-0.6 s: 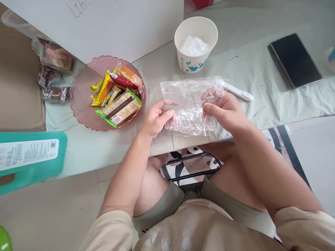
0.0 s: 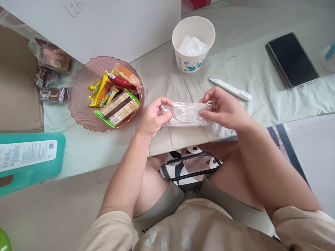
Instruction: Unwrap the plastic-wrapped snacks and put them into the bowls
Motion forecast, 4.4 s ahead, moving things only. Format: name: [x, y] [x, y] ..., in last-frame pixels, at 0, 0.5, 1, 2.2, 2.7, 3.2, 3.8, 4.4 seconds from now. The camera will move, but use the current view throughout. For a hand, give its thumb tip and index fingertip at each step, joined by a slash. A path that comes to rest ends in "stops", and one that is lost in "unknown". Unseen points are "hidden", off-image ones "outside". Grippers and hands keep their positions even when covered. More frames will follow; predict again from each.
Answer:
clear plastic wrap sheet: [186, 114] [185, 112] [191, 108] [179, 110] [181, 113] [184, 109] [181, 103] [182, 107]
left hand: [174, 116]/[171, 106] [177, 106]/[173, 87] [186, 110]/[182, 114] [172, 110]/[172, 104] [174, 107]/[173, 104] [183, 120]/[185, 112] [175, 103]/[176, 103] [186, 106]/[181, 103]
right hand: [201, 109]/[205, 104] [187, 127]/[193, 128] [188, 111]/[188, 109] [186, 111]/[185, 96] [191, 107]/[182, 107] [192, 108]/[185, 103] [192, 106]/[192, 92] [196, 108]/[189, 108]

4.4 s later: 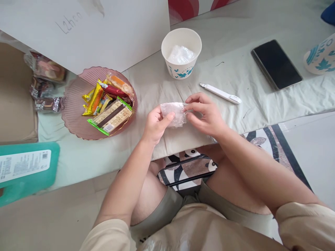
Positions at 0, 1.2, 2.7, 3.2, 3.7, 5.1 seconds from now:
clear plastic wrap sheet: [174, 114] [183, 110] [186, 53] [189, 56] hidden [180, 56]
brown snack packet: [48, 104] [48, 104] [48, 104] [48, 104] [48, 104] [39, 110]
clear plastic wrap sheet: [48, 104] [48, 104] [48, 104] [48, 104] [48, 104] [39, 110]
left hand: [177, 113]/[173, 109] [188, 121]/[178, 107] [184, 64]/[182, 62] [188, 67]/[187, 61] unknown
right hand: [187, 114]/[181, 114] [188, 111]/[191, 109] [198, 87]/[197, 93] [193, 89]/[195, 95] [193, 89]/[195, 95] [48, 116]/[54, 115]

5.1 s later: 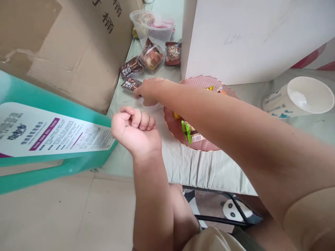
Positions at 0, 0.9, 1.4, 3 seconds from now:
brown snack packet: [132, 85] [296, 137] [273, 129] [262, 126]
clear plastic wrap sheet: [132, 85] [296, 137] [273, 129] [263, 126]
white utility knife: [321, 146] [321, 146] [321, 146] [308, 154]
left hand: [133, 110]/[131, 118] [322, 164]/[305, 162] [294, 142]/[268, 124] [286, 134]/[255, 113]
right hand: [137, 94]/[147, 97] [326, 155]/[319, 147] [305, 146]/[303, 139] [305, 156]/[303, 163]

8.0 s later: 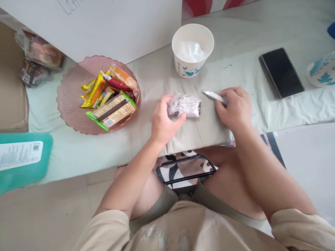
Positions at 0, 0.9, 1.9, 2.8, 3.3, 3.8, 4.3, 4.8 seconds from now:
brown snack packet: [185, 107] [188, 107] [179, 97] [178, 109] [180, 113] [186, 113] [187, 112] [186, 120]
clear plastic wrap sheet: [185, 107] [190, 109] [181, 98] [179, 109] [179, 113] [193, 113] [186, 117] [188, 134]
white utility knife: [220, 98] [212, 99] [193, 110] [222, 102] [226, 111] stops
left hand: [185, 114]/[174, 100] [187, 110]/[183, 98] [185, 107]/[173, 94] [174, 113]/[167, 98] [166, 112]/[165, 102] [159, 116]/[159, 102] [168, 124]/[167, 122] [167, 142]/[171, 143]
right hand: [217, 101]/[218, 95] [192, 106]/[203, 107] [187, 110]/[188, 123] [216, 104]/[215, 95] [195, 113]/[183, 101] [226, 101]/[219, 106] [215, 117]/[209, 115] [216, 136]/[206, 134]

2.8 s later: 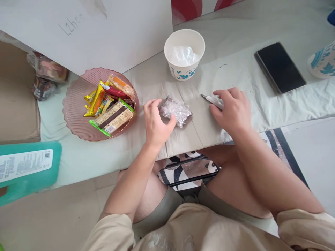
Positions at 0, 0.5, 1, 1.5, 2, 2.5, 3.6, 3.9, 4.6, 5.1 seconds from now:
brown snack packet: [175, 112] [177, 116] [183, 115] [184, 115] [184, 122] [184, 122] [184, 122] [184, 122] [181, 127] [188, 121]
clear plastic wrap sheet: [175, 112] [176, 116] [190, 115] [183, 119] [185, 136] [185, 137] [186, 137] [185, 141] [174, 140] [184, 140]
left hand: [172, 116]/[163, 102] [163, 115]/[161, 106] [157, 119]/[156, 106] [166, 127]/[166, 126] [165, 146]/[169, 146] [158, 141]/[159, 146] [165, 144]/[164, 134] [160, 130]/[152, 114] [132, 120]/[131, 119] [188, 136]/[190, 137]
right hand: [213, 104]/[212, 95] [192, 115]/[179, 104] [222, 101]/[216, 106] [212, 117]/[206, 116] [213, 137]/[203, 135] [209, 147]/[204, 151] [211, 134]/[202, 123] [209, 128]/[204, 108] [200, 135]/[195, 138] [187, 122]/[173, 114]

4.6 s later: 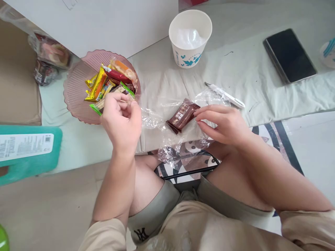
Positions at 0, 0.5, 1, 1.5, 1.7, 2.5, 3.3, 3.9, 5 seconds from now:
brown snack packet: [183, 116] [189, 111] [186, 120] [205, 106] [166, 96] [90, 86] stops
clear plastic wrap sheet: [175, 125] [185, 126] [185, 126] [185, 126] [185, 126] [185, 126] [201, 111] [205, 111] [198, 107]
left hand: [132, 102]/[132, 101] [189, 123]/[191, 124] [166, 114]/[173, 101] [163, 117]/[173, 102] [164, 116]/[172, 103] [158, 118]/[173, 104] [176, 138]/[183, 124] [180, 131]/[182, 137] [155, 105]/[154, 116]
right hand: [201, 122]/[196, 125] [189, 109]/[174, 101] [194, 124]/[190, 111] [204, 118]/[206, 104] [162, 109]/[162, 91] [226, 141]/[218, 126] [228, 81]/[231, 84] [231, 87]/[236, 86] [230, 98]/[236, 116]

